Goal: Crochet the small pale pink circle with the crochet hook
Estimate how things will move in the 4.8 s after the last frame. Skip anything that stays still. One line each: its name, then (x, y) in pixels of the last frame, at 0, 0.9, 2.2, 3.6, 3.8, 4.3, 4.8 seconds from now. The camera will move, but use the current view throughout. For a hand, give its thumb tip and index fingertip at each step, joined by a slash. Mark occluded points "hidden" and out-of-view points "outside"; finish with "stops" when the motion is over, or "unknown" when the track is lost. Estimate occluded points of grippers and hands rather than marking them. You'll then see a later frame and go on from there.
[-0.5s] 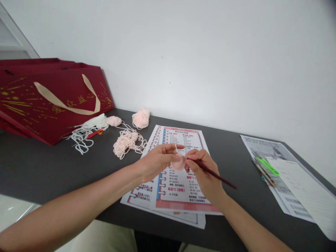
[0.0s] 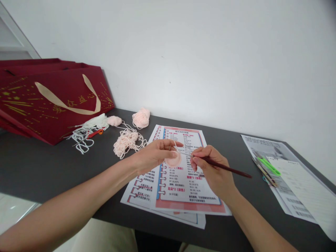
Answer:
crochet hook with dark red handle: (220, 166) (209, 159) (207, 162) (217, 163) (222, 166) (217, 183) (196, 191)
small pale pink crocheted circle: (173, 159) (177, 161) (183, 166) (181, 163) (179, 162) stops
left hand: (181, 154)/(184, 146) (182, 157)/(185, 149) (186, 161)/(189, 152) (182, 158)/(184, 152) (181, 156)/(184, 149) (180, 156)/(182, 145) (179, 154)/(182, 145)
right hand: (194, 159)/(196, 160) (194, 155)/(197, 156) (188, 162)/(191, 157) (195, 157)/(197, 160) (196, 157)/(199, 161) (191, 166)/(192, 170) (183, 170)/(180, 174)

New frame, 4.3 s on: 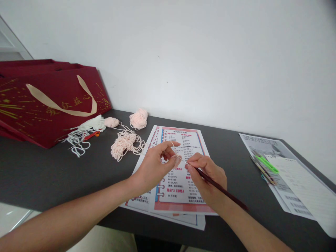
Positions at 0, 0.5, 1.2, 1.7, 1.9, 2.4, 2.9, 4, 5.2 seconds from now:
crochet hook with dark red handle: (215, 184) (195, 193) (193, 188) (187, 193) (193, 195) (202, 188) (204, 156) (210, 157) (206, 159)
small pale pink crocheted circle: (176, 161) (176, 160) (176, 162) (176, 162) (176, 159) (172, 155) (179, 160) (175, 160) (175, 160)
left hand: (178, 156)/(180, 145) (177, 155)/(180, 146) (181, 155)/(179, 141) (180, 155)/(179, 141) (177, 153)/(178, 138) (172, 151)/(174, 156) (180, 155)/(178, 154) (180, 156)/(185, 141) (181, 157)/(187, 143)
right hand: (189, 167)/(190, 171) (182, 171)/(178, 175) (181, 167)/(176, 168) (180, 166)/(176, 173) (182, 171)/(179, 178) (184, 169)/(183, 171) (190, 151)/(195, 155) (193, 151)/(199, 155) (195, 154)/(201, 159)

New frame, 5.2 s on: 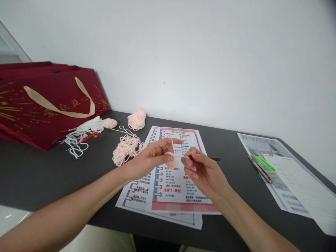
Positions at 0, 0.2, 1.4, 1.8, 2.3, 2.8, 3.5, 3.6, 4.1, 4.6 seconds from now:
crochet hook with dark red handle: (201, 158) (202, 157) (202, 158) (203, 161) (188, 191) (211, 167) (211, 163) (210, 162) (206, 160) (201, 162)
small pale pink crocheted circle: (171, 160) (175, 161) (176, 162) (176, 163) (174, 166) (171, 161) (164, 168) (164, 168) (163, 169) (177, 168)
left hand: (176, 157)/(183, 143) (179, 158)/(181, 141) (178, 163)/(181, 143) (179, 159)/(179, 142) (179, 159)/(180, 148) (174, 157)/(179, 143) (168, 162)/(182, 151) (168, 162)/(182, 151) (168, 164)/(181, 154) (181, 163)/(182, 148)
right hand: (191, 154)/(196, 159) (190, 151)/(194, 156) (189, 151)/(190, 155) (187, 154)/(188, 157) (178, 168)/(172, 170) (187, 157)/(187, 157) (188, 160)/(191, 159) (189, 160)/(191, 159) (191, 159)/(194, 158) (186, 155)/(184, 156)

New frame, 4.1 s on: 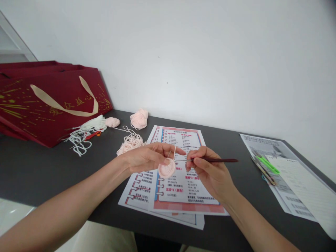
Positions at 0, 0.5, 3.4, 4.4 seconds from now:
crochet hook with dark red handle: (210, 160) (205, 162) (229, 160) (214, 167)
small pale pink crocheted circle: (166, 168) (180, 167) (214, 178) (196, 186)
left hand: (171, 163)/(185, 153) (184, 162)/(185, 148) unknown
right hand: (195, 159)/(197, 158) (189, 155)/(188, 155) (207, 166)/(210, 162) (192, 175)/(193, 171)

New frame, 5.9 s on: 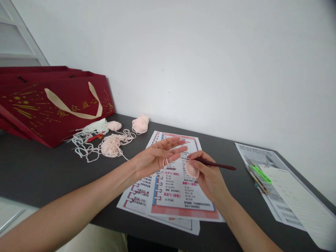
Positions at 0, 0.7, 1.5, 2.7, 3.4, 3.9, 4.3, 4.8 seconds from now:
crochet hook with dark red handle: (211, 164) (205, 178) (211, 177) (206, 170) (192, 173) (190, 171) (191, 176) (188, 175)
small pale pink crocheted circle: (193, 169) (180, 180) (185, 173) (180, 172) (169, 178) (170, 177) (167, 179) (166, 180)
left hand: (173, 156)/(179, 139) (173, 156)/(178, 137) (169, 154)/(174, 151) (185, 169)/(185, 156) (173, 173)/(176, 159) (174, 170)/(172, 159) (173, 171)/(173, 164) (172, 169)/(171, 170)
right hand: (190, 161)/(193, 160) (179, 174)/(177, 169) (186, 164)/(190, 166) (187, 163)/(187, 164) (176, 169)/(176, 172) (175, 169)/(175, 170) (174, 171)/(174, 174) (168, 177)/(172, 180)

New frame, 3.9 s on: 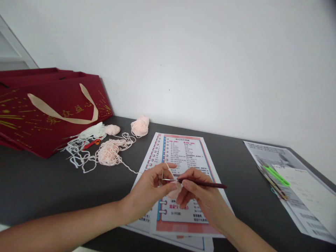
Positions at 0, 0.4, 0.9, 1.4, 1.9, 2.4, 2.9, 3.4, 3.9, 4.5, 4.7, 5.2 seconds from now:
crochet hook with dark red handle: (200, 183) (201, 190) (197, 189) (195, 189) (197, 192) (195, 189) (196, 193) (197, 189) (201, 183) (201, 182) stops
small pale pink crocheted circle: (175, 190) (172, 195) (171, 196) (169, 194) (170, 193) (169, 193) (170, 194) (173, 192) (176, 186) (175, 187) (174, 188) (177, 186)
left hand: (180, 183)/(177, 167) (179, 184)/(178, 174) (177, 182)/(176, 183) (174, 182)/(175, 182) (175, 187)/(178, 183) (175, 184)/(177, 179) (175, 185)/(177, 181) (178, 190)/(178, 180) (179, 189)/(177, 176) (179, 187)/(180, 166) (181, 183)/(180, 168) (179, 186)/(180, 166)
right hand: (181, 181)/(181, 182) (180, 185)/(180, 186) (173, 193)/(178, 195) (173, 193)/(174, 193) (174, 192)/(175, 193) (174, 194)/(173, 191) (175, 194)/(175, 188) (179, 188)/(179, 186) (186, 180)/(187, 180) (184, 178)/(185, 180) (184, 176)/(185, 181) (182, 178)/(180, 175)

